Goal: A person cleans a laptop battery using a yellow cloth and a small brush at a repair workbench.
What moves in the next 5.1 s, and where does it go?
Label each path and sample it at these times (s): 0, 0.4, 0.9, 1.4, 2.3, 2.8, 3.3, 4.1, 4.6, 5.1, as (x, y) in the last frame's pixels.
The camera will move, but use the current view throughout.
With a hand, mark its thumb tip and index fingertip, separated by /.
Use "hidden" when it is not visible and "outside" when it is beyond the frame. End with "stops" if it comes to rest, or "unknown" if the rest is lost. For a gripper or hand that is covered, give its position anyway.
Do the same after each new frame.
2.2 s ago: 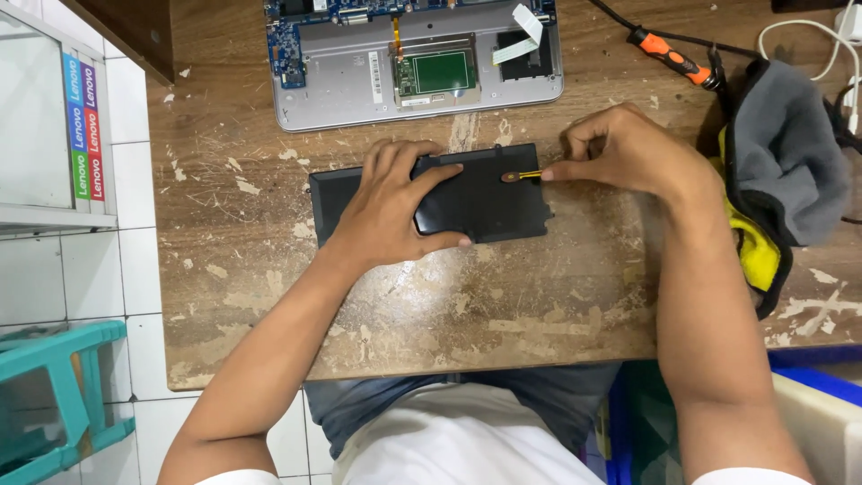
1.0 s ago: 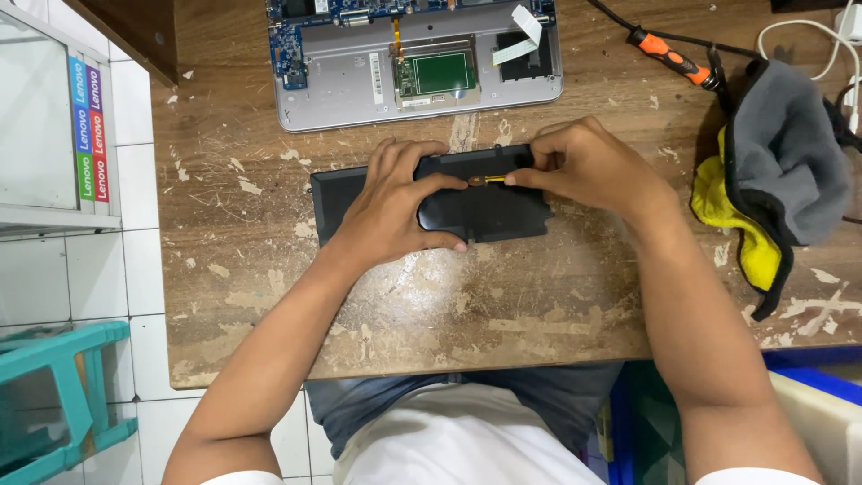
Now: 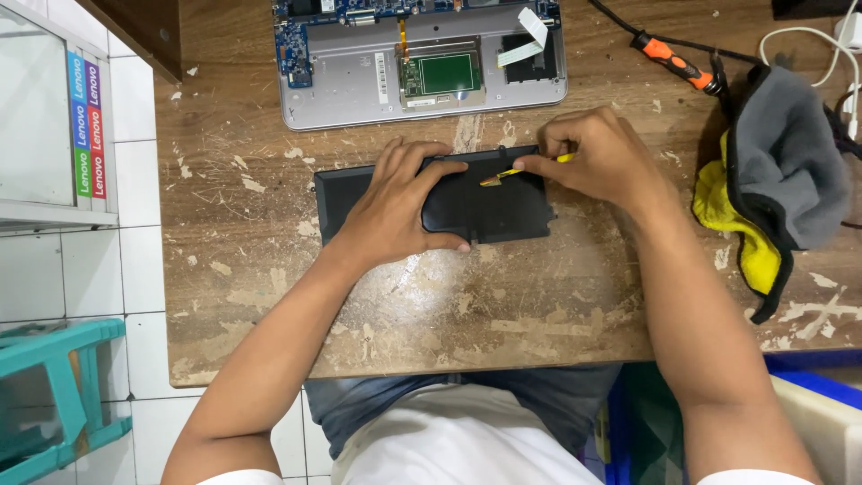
small yellow-handled brush: (535, 166) (519, 169) (514, 168) (521, 165) (521, 167) (532, 162) (529, 156) (529, 158) stops
right hand: (525, 167)/(555, 172) (505, 169)/(541, 171) (500, 167)/(538, 167) (511, 164)/(545, 164) (509, 168)/(540, 165) (516, 163)/(549, 162) (518, 155)/(548, 155) (514, 155)/(546, 151) (515, 156)/(547, 153) (517, 163)/(549, 161)

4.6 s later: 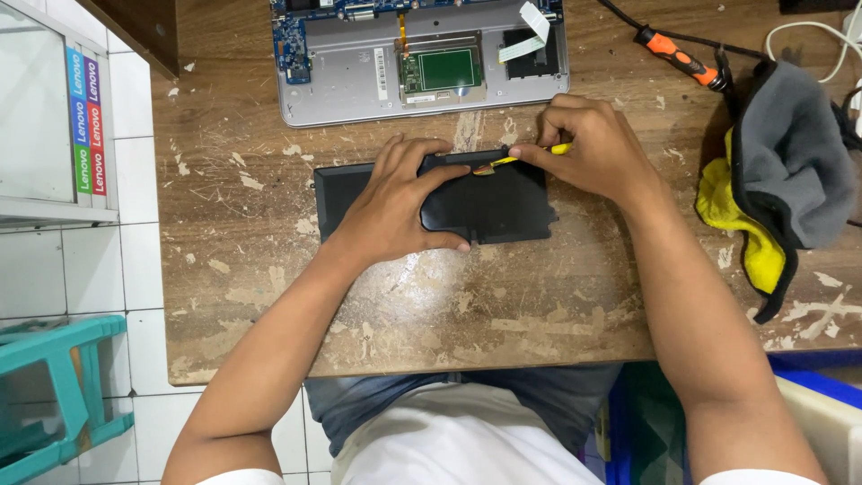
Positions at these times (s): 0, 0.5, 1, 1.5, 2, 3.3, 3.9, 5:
small yellow-handled brush: (529, 155) (533, 160) (546, 164) (538, 163) (540, 165) (520, 171) (551, 165) (518, 175)
right hand: (516, 153)/(548, 151) (518, 161)/(550, 159) (533, 165)/(563, 162) (526, 165)/(556, 164) (525, 166)/(556, 165) (507, 175)/(539, 172) (548, 172)/(576, 171) (506, 180)/(540, 180)

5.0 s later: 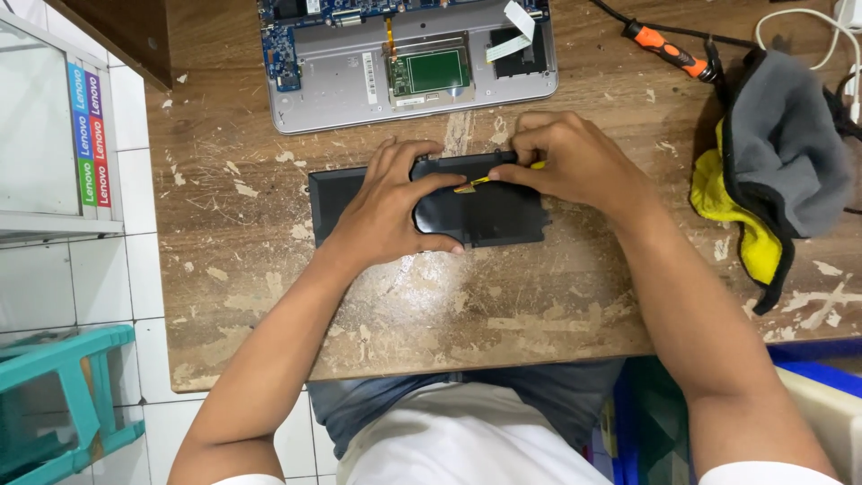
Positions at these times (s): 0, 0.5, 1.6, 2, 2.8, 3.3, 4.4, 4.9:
small yellow-handled brush: (509, 172) (526, 164) (518, 174) (516, 171) (559, 166) (556, 165) (520, 169) (546, 164)
right hand: (498, 178)/(532, 176) (515, 164)/(547, 160) (514, 181)/(543, 183) (511, 178)/(543, 177) (552, 167)/(614, 154) (549, 168)/(602, 162) (518, 176)/(548, 176) (543, 172)/(571, 166)

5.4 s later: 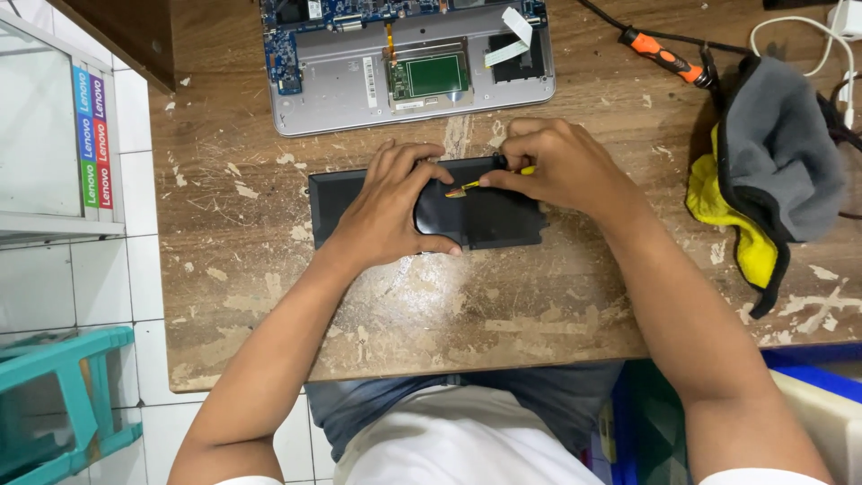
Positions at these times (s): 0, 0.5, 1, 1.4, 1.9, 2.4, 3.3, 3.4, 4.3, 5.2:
small yellow-handled brush: (498, 178) (547, 167) (538, 170) (498, 179) (543, 171) (567, 167) (526, 173) (522, 170) (538, 150) (500, 174)
left hand: (457, 258)/(448, 183) (458, 257)/(453, 188) (458, 258)/(454, 187) (460, 259)/(455, 186) (461, 256)/(458, 192) (456, 253)/(472, 190) (459, 256)/(457, 163) (460, 256)/(458, 163) (462, 254)/(454, 160) (458, 262)/(447, 150)
right hand: (490, 184)/(524, 179) (542, 174)/(574, 170) (536, 178)/(565, 177) (489, 187)/(521, 184) (538, 177)/(567, 177) (560, 170)/(604, 166) (519, 178)/(541, 174) (513, 178)/(534, 171) (537, 159)/(532, 151) (497, 182)/(494, 175)

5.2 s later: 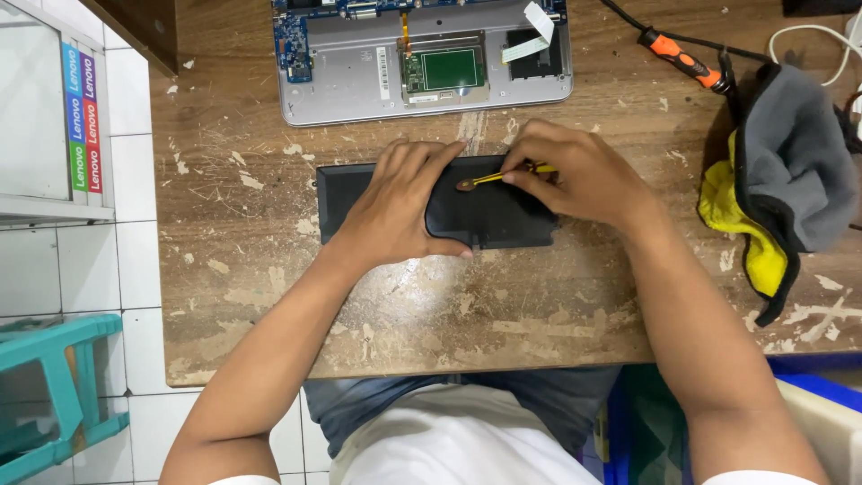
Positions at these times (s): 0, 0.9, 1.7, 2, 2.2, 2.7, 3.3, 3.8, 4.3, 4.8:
small yellow-handled brush: (515, 174) (552, 162) (588, 149) (587, 145) (584, 145) (578, 144) (576, 151) (564, 181) (548, 173) (548, 173)
yellow and grey cloth: (778, 186) (778, 186) (778, 186) (778, 186) (778, 186) (778, 186) (778, 186) (778, 186) (762, 157) (859, 188)
left hand: (467, 262)/(461, 147) (472, 261)/(468, 154) (560, 244)/(522, 176) (592, 275)/(625, 257) (585, 279)/(605, 249) (485, 258)/(462, 207) (467, 255)/(459, 221) (486, 260)/(465, 192) (511, 252)/(493, 190) (503, 271)/(497, 218)
right hand: (510, 181)/(508, 174) (549, 174)/(558, 175) (598, 154)/(591, 157) (592, 152)/(588, 152) (593, 153)/(585, 150) (577, 152)/(582, 151) (576, 156)/(585, 161) (553, 183)/(569, 174) (787, 108)/outside outside

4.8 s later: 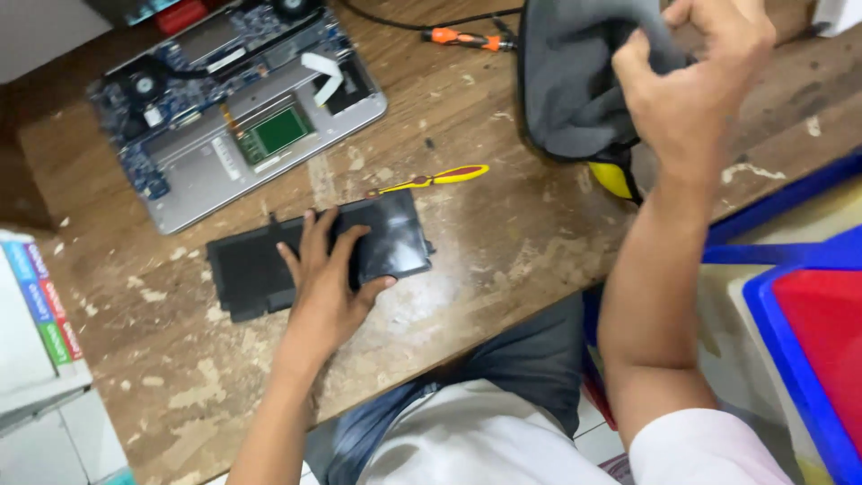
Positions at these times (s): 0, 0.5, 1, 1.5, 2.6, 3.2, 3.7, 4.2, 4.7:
black laptop battery: (321, 253) (314, 277) (320, 280) (308, 281) (315, 279) (296, 284) (304, 267) (306, 258) (308, 258)
yellow and grey cloth: (595, 84) (508, 164) (487, 181) (494, 183) (493, 210) (525, 193) (503, 205) (472, 203) (497, 201)
left hand: (392, 277)/(368, 234) (391, 309)/(363, 275) (397, 253)/(367, 203) (340, 254)/(337, 225) (329, 242)/(331, 219) (339, 363)/(351, 247) (362, 316)/(319, 217) (367, 299)/(308, 219) (366, 299)/(309, 221)
right hand: (642, 39)/(670, 43) (425, 233)/(419, 217) (429, 231)/(421, 213) (440, 262)/(414, 269) (410, 266)/(399, 273) (470, 219)/(447, 217) (414, 230)/(398, 235) (361, 231)/(355, 233) (399, 224)/(393, 228)

